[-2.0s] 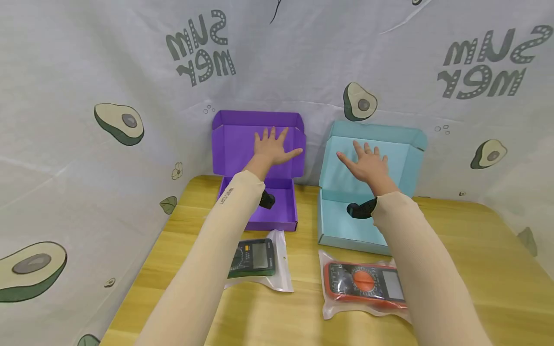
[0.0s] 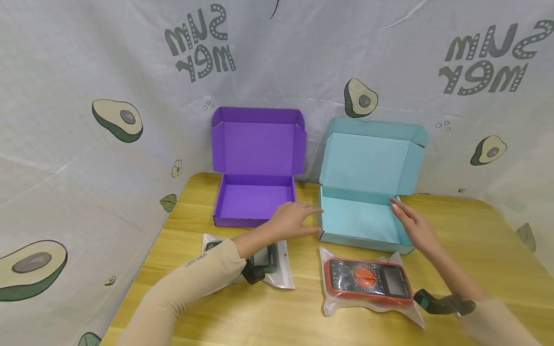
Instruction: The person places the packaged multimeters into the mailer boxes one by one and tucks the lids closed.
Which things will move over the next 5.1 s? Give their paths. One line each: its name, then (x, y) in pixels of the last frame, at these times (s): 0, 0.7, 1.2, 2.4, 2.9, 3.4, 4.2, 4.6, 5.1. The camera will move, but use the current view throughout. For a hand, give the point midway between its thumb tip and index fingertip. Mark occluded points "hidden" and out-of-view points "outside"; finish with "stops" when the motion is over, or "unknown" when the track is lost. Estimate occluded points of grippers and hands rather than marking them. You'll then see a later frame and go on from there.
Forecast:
bagged red multimeter: (368, 282) (368, 282) (368, 282) (370, 281) (371, 282) (375, 284) (372, 261) (371, 254) (371, 236)
left hand: (333, 223) (354, 248) (371, 274) (369, 286) (371, 285) (374, 286) (371, 264) (370, 256) (370, 239)
right hand: (406, 204) (420, 218) (422, 223) unknown

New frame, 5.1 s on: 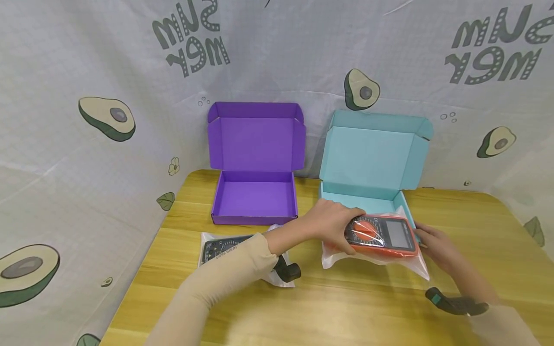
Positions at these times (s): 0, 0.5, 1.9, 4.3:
bagged red multimeter: (372, 235) (369, 224) (367, 210) (369, 220)
left hand: (372, 237) (371, 226) (370, 210) (337, 156)

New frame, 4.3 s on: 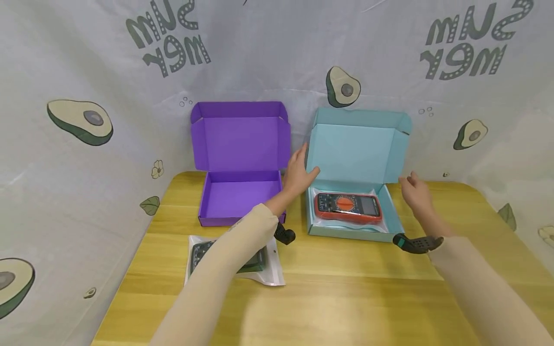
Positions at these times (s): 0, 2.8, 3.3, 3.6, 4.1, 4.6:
light blue mailer box: (353, 184) (360, 204) (359, 208) (357, 210) (355, 215) (354, 215)
left hand: (322, 153) (325, 178) (327, 190) (324, 198) (322, 212) (325, 218)

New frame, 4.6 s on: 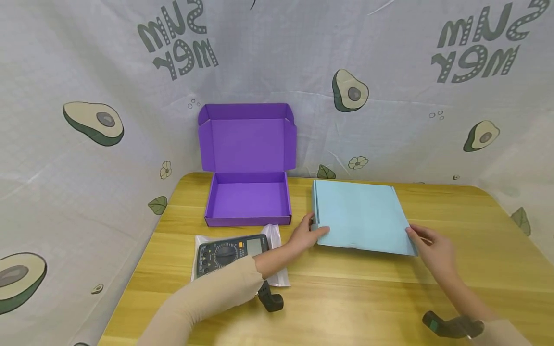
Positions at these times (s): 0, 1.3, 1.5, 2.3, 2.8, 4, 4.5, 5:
right hand: (422, 229) (427, 242) (426, 242) (425, 243) (409, 231) (409, 235) stops

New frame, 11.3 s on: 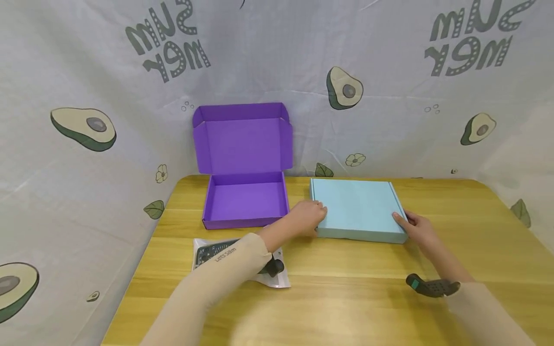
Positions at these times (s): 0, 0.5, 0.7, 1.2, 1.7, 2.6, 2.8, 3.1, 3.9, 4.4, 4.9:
bagged green and black multimeter: (232, 257) (232, 257) (232, 257) (232, 257) (232, 257) (232, 258) (232, 259) (229, 256) (228, 233) (234, 215) (240, 192)
left hand: (330, 226) (334, 216) (318, 209) (277, 201) (255, 202) (256, 257) (255, 257) (254, 256) (251, 233) (255, 215) (259, 192)

